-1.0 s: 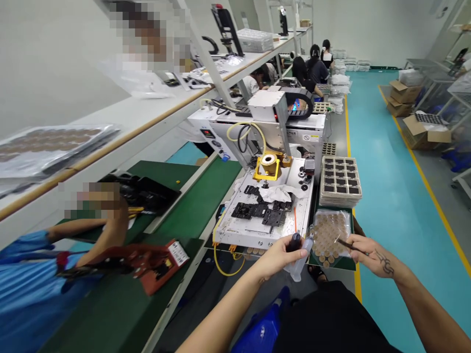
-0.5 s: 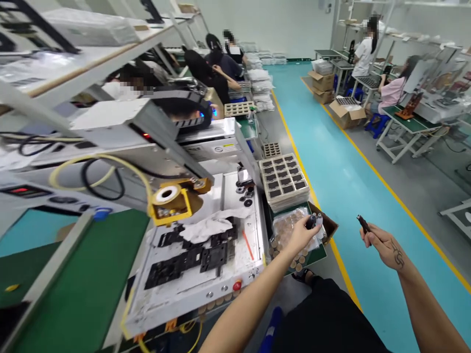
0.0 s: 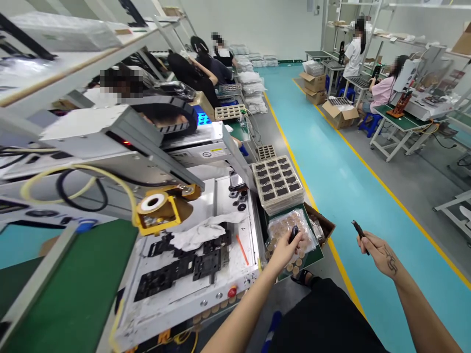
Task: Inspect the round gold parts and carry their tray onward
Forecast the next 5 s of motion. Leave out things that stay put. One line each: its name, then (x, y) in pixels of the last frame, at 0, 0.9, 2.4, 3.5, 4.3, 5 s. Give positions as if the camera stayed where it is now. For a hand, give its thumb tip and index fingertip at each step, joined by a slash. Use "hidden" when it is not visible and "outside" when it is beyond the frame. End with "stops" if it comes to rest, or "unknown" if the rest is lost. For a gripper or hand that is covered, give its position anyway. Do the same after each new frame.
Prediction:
syringe barrel of dark glue: (294, 235) (224, 346) (201, 350) outside outside (207, 343)
black cutting pliers: (358, 230) (271, 298) (246, 306) (241, 310) (237, 310) (234, 310)
left hand: (302, 232)/(302, 236) (234, 350)/(240, 318) outside/(202, 340) outside/(196, 348) outside (212, 344)/(208, 329)
right hand: (362, 239)/(364, 254) (272, 313)/(282, 324) (247, 325)/(267, 327) (241, 328)/(265, 327) (237, 328)/(264, 325) (232, 326)/(260, 321)

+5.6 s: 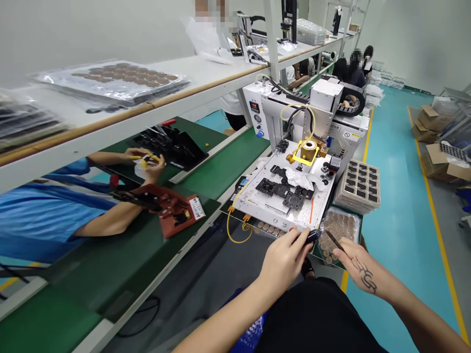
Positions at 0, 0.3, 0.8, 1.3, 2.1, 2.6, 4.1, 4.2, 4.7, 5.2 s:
syringe barrel of dark glue: (311, 237) (310, 238) (303, 243) (302, 247) (303, 244) (301, 240) (302, 240) (300, 241) (303, 239) (308, 225)
black cutting pliers: (334, 240) (334, 238) (335, 239) (333, 238) (333, 235) (333, 233) (332, 234) (330, 234) (330, 234) (325, 225)
left hand: (308, 245)/(313, 231) (309, 244)/(311, 230) (306, 247)/(309, 236) (304, 245)/(306, 254) (302, 241)/(307, 256) (303, 245)/(304, 233) (306, 244)/(307, 243) (302, 246)/(305, 233) (304, 240)/(308, 244) (295, 237)/(305, 223)
right hand: (334, 248)/(342, 263) (334, 245)/(344, 259) (334, 249)/(344, 263) (333, 247)/(342, 261) (333, 243)/(342, 257) (333, 241)/(341, 256) (333, 243)/(343, 257) (332, 243)/(341, 257) (330, 242)/(340, 256) (330, 232)/(335, 248)

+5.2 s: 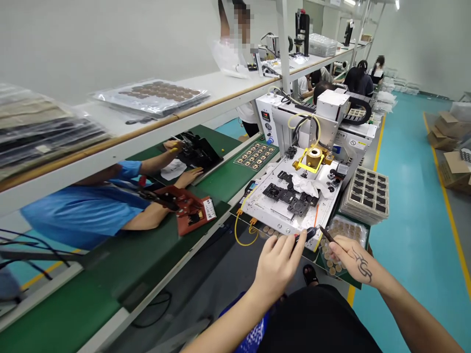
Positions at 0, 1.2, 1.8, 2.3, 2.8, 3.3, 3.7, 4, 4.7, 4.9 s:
syringe barrel of dark glue: (308, 233) (255, 241) (197, 196) (164, 177) (212, 179) (292, 213) (323, 225) (321, 225) (291, 193) (292, 194)
black cutting pliers: (327, 234) (306, 220) (225, 96) (213, 86) (219, 87) stops
yellow adapter cap with air hose: (296, 165) (296, 165) (296, 165) (296, 165) (296, 165) (296, 165) (294, 166) (285, 175) (290, 182) (293, 184)
left hand: (295, 245)/(305, 231) (246, 232)/(258, 232) (189, 187)/(207, 194) (154, 163)/(170, 169) (217, 171)/(224, 175) (281, 198)/(285, 215) (296, 165)/(297, 162) (289, 169)/(286, 174) (294, 176)/(286, 182) (295, 177)/(286, 181)
right hand: (331, 243)/(336, 260) (307, 218)/(308, 230) (219, 100)/(228, 108) (206, 86)/(213, 89) (212, 180)/(206, 165) (289, 218)/(290, 207) (318, 224)/(320, 220) (314, 225)/(318, 223) (288, 194)/(290, 198) (288, 196)/(291, 199)

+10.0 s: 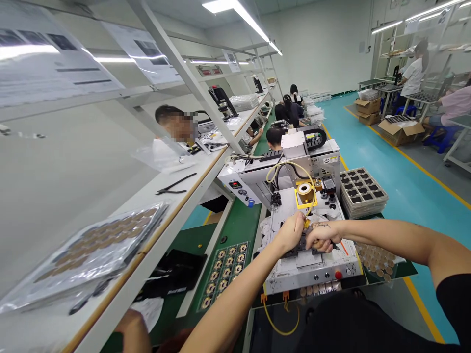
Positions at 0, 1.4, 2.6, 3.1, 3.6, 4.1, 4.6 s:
syringe barrel of dark glue: (312, 233) (308, 233) (302, 203) (295, 175) (302, 185) (306, 191) hidden
yellow adapter cap with air hose: (306, 223) (295, 217) (300, 193) (290, 162) (300, 174) (304, 183) (299, 186)
left hand: (302, 213)/(302, 225) (298, 205)/(301, 218) (300, 194)/(297, 203) (294, 163)/(289, 167) (304, 173)/(297, 175) (307, 183)/(301, 185) (291, 190)/(297, 185)
right hand: (306, 251)/(317, 239) (292, 245)/(304, 236) (298, 217)/(299, 215) (342, 199)/(339, 197) (349, 206)/(345, 206) (324, 215)/(326, 225) (301, 207)/(299, 201)

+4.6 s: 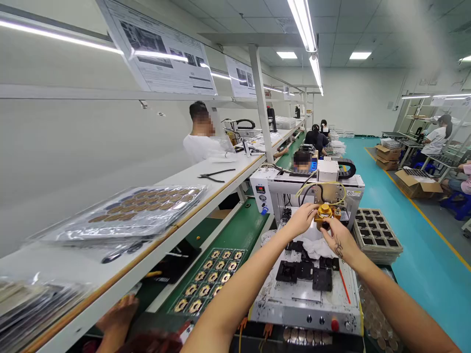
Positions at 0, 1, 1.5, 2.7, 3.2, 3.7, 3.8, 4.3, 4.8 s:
yellow adapter cap with air hose: (325, 209) (327, 202) (324, 201) stops
left hand: (317, 211)/(322, 208) (319, 200)/(324, 199) stops
right hand: (323, 230)/(321, 223) (322, 200)/(325, 197) (322, 200)/(325, 196) (321, 197)/(327, 197) (320, 198)/(327, 196) (321, 197)/(329, 196) (322, 197)/(327, 195) (320, 196)/(326, 198) (320, 194)/(329, 197)

